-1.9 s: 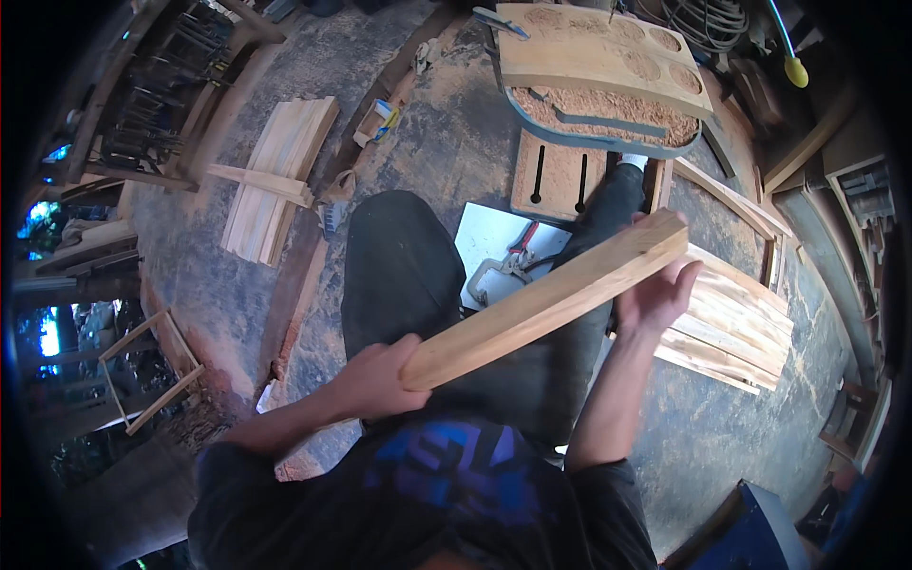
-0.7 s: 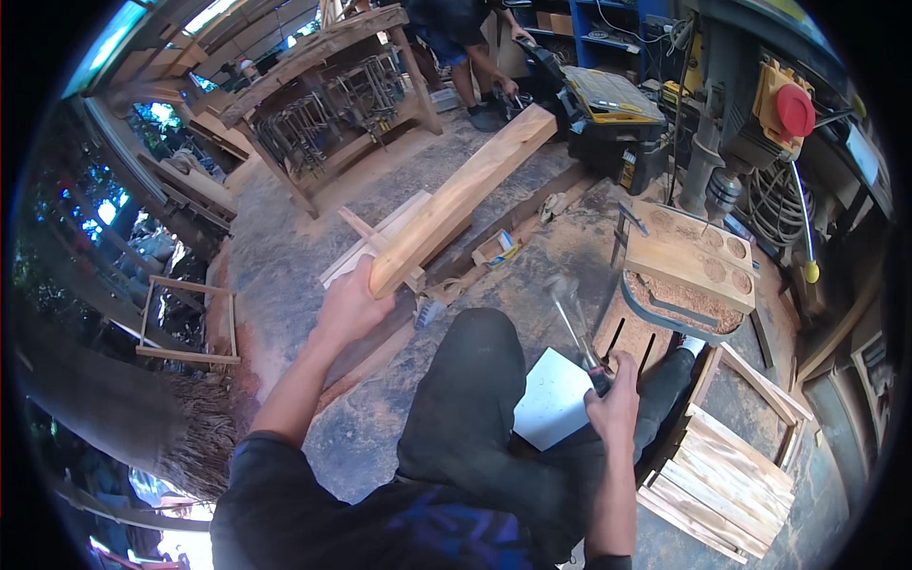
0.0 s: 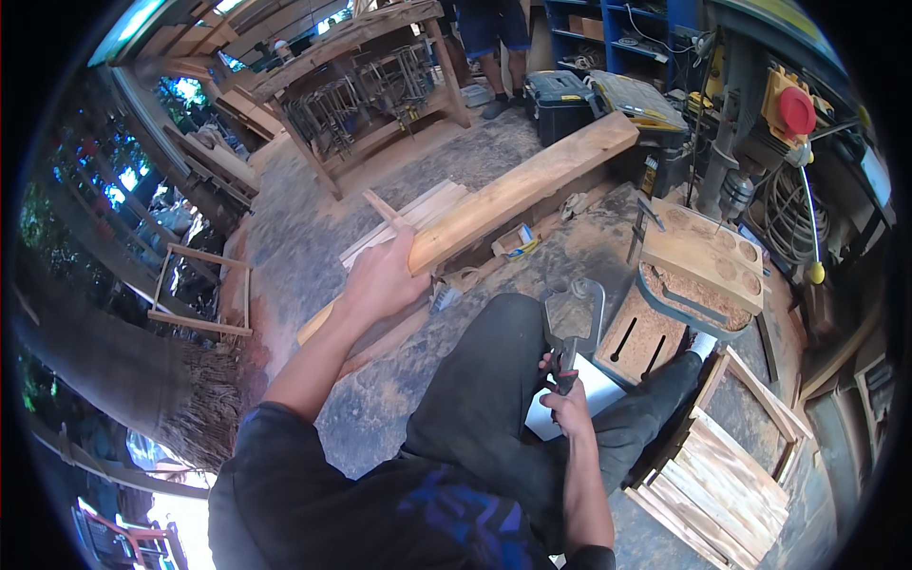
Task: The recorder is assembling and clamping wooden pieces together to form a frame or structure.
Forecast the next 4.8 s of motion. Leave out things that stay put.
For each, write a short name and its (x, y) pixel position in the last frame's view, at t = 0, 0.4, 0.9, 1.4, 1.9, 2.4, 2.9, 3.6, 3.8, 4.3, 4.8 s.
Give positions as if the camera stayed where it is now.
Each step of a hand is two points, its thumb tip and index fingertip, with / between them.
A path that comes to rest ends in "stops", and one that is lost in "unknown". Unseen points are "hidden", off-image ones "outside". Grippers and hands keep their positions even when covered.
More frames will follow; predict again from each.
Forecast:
pair of stacked wooden slats: (470, 221) (481, 235) (493, 241) (501, 242) (513, 250) (598, 301) (673, 308) (649, 299) stops
locking C-clamp pliers with red handle: (573, 339) (509, 315) (487, 307) (486, 301) (492, 305) (532, 358) (632, 376) (608, 375) (608, 373) (597, 366) (594, 369)
left hand: (422, 273)/(411, 241) (438, 279)/(426, 251) (447, 287)/(434, 257) (454, 286)/(443, 252) (462, 292)/(456, 255) (516, 301)/(524, 269) (591, 355)/(601, 326) (659, 310)/(653, 266) (659, 302)/(653, 264) (650, 301)/(641, 271) (656, 301)/(646, 278)
right hand: (545, 399)/(547, 360) (531, 387)/(533, 339) (512, 376)/(517, 334) (506, 373)/(515, 337) (503, 366)/(520, 345) (731, 385)/(738, 339) (674, 304)/(704, 282) (625, 311)/(654, 296) (626, 308)/(654, 297) (616, 313)/(644, 296) (622, 320)/(645, 302)

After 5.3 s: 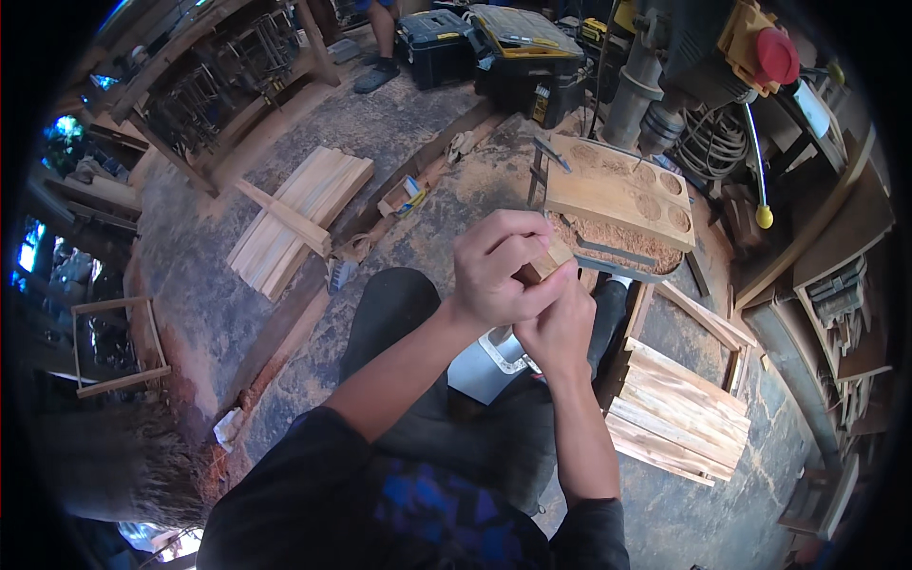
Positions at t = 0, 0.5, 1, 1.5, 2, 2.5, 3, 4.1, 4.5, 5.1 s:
pair of stacked wooden slats: (549, 261) (546, 256) (550, 266) (552, 265) (549, 261) (654, 324) (708, 382) (669, 364) (571, 267) (522, 254)
locking C-clamp pliers with red handle: (509, 353) (508, 347) (514, 364) (523, 372) (518, 370) (564, 383) (727, 460) (651, 423) (538, 352) (513, 347)
left hand: (564, 264)/(544, 247) (565, 256)/(547, 240) (571, 276)/(550, 250) (580, 276)/(548, 229) (582, 274)/(545, 233) (474, 320)/(471, 285) (530, 365)/(523, 325) (502, 313)/(512, 303) (497, 318)/(502, 287) (516, 308)/(493, 295)
right hand: (521, 287)/(543, 267) (522, 284)/(545, 263) (528, 289)/(557, 275) (529, 288)/(555, 268) (528, 287)/(552, 259) (791, 317)/(807, 300) unknown

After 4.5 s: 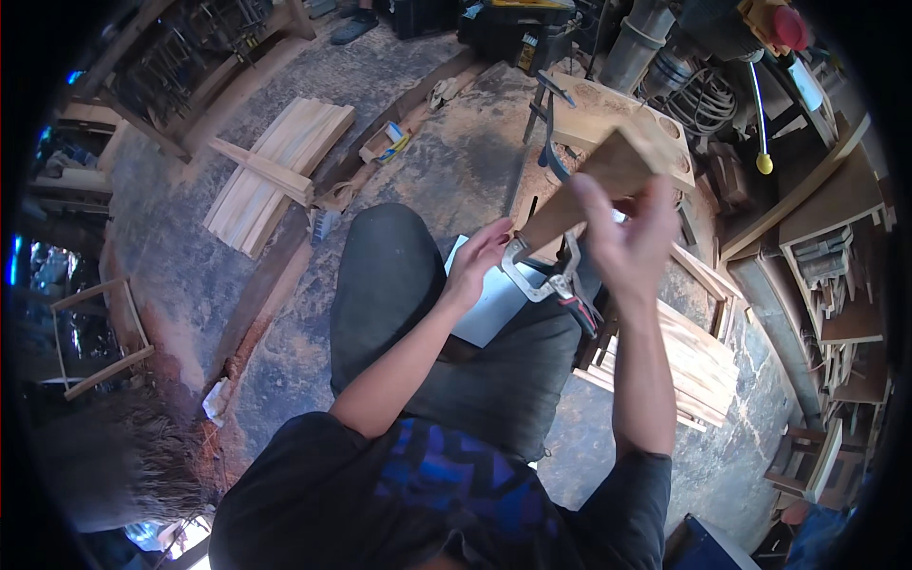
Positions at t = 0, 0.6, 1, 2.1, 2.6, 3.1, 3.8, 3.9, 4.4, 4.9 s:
pair of stacked wooden slats: (584, 197) (533, 184) (528, 203) (523, 171) (534, 187) (532, 211) (530, 212) (530, 211) (549, 189) (549, 188)
locking C-clamp pliers with red handle: (553, 282) (526, 279) (514, 291) (511, 281) (514, 285) (492, 305) (488, 301) (488, 298) (507, 288) (514, 287)
left hand: (503, 253)/(505, 222) (520, 242)/(496, 230) (516, 257)/(501, 239) (510, 233)/(494, 215) (518, 245)/(499, 226) (517, 257)/(512, 225) (524, 250)/(521, 209) (536, 237)/(528, 187) (568, 203)/(557, 164) (584, 195)/(573, 163)
right hand: (585, 179)/(621, 157) (516, 185)/(559, 163) (507, 208)/(547, 188) (507, 173)/(550, 166) (511, 186)/(552, 183) (548, 197)/(554, 145) (546, 182)/(553, 140) (549, 184)/(555, 142) (493, 103)/(510, 99) (471, 101)/(503, 93)

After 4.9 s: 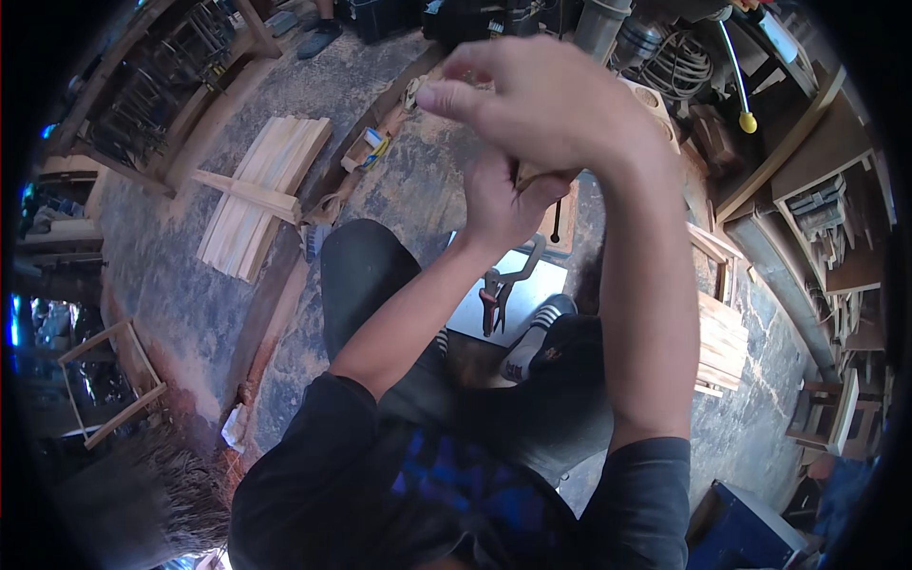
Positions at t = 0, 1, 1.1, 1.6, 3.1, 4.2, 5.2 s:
pair of stacked wooden slats: (527, 177) (529, 156) (524, 172) (529, 162) (700, 153) (711, 222) (711, 271)
locking C-clamp pliers with red handle: (504, 282) (520, 250) (507, 254) (494, 264) (585, 236) (757, 306) (765, 337)
left hand: (563, 179)/(550, 147) (552, 164)/(537, 126) (539, 178)/(521, 151) (531, 191)/(514, 164) (517, 223)/(520, 230) (532, 181)/(538, 162) (609, 222)/(633, 215)
right hand: (433, 100)/(467, 86) (464, 91)/(478, 52) (464, 116)/(475, 86) (547, 85)/(533, 76) unknown

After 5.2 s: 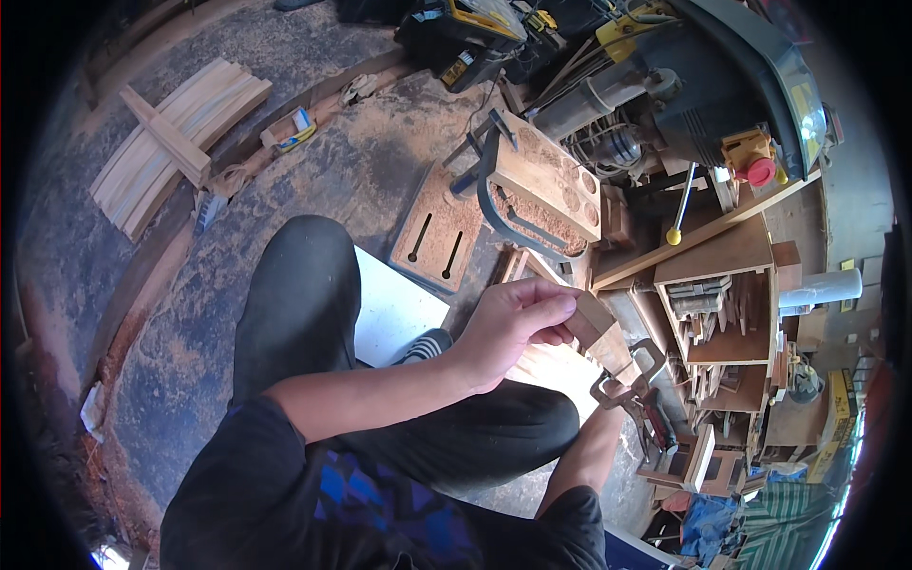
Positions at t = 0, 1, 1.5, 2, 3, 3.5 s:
pair of stacked wooden slats: (601, 339) (568, 314) (570, 319) (562, 317) (649, 332) (625, 322)
locking C-clamp pliers with red handle: (641, 396) (628, 377) (563, 355) (507, 323) (573, 365) (516, 355)
left hand: (565, 302)/(580, 299) (516, 279)/(529, 276) (410, 271)/(420, 271) (371, 265)/(381, 265) (454, 292)/(462, 284) (717, 562)/outside
right hand: (677, 378)/(669, 358) (664, 386)/(648, 371) (729, 368)/(723, 353) (702, 352)/(696, 337) (667, 329)/(686, 309) (686, 318)/(696, 296)

